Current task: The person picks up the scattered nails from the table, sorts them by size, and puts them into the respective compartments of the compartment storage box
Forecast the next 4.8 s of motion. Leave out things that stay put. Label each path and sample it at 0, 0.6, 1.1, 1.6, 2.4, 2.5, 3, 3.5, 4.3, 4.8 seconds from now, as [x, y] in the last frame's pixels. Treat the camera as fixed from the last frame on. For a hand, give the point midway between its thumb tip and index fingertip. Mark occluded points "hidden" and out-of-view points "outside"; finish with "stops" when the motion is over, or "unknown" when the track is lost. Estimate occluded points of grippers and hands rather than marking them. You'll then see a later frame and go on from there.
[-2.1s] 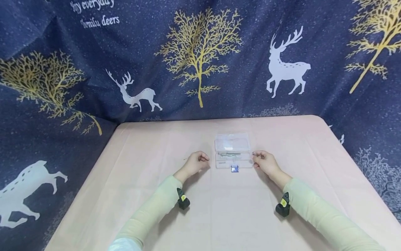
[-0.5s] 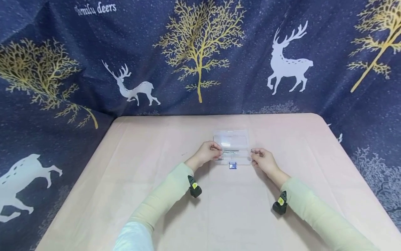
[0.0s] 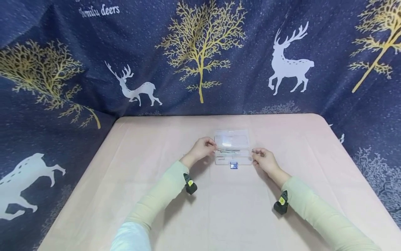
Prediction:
small silver nail: hidden hidden [205, 150] [206, 150] [205, 149] [205, 149] [209, 150] [213, 150] [223, 148] [225, 149]
left hand: [215, 147] [205, 146] [204, 150] [205, 150] [204, 149] [204, 150] [207, 151] [210, 152] [221, 150] [223, 150]

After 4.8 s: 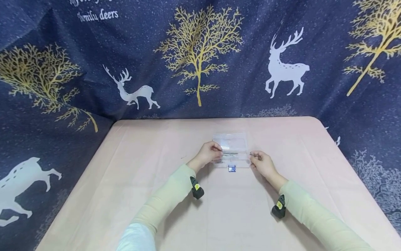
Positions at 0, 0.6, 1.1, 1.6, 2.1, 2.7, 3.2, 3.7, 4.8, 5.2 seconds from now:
small silver nail: hidden hidden hidden hidden [182, 157] [182, 157] [184, 157] [185, 157] [207, 156] [214, 156]
left hand: [221, 153] [211, 149] [196, 148] [182, 148] [175, 153] [180, 158] [180, 159] [180, 158] [203, 157] [211, 158]

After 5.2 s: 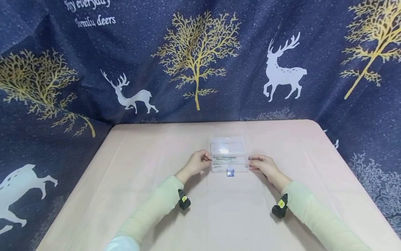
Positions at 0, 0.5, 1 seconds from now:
left hand: [210, 162] [211, 163] [199, 159]

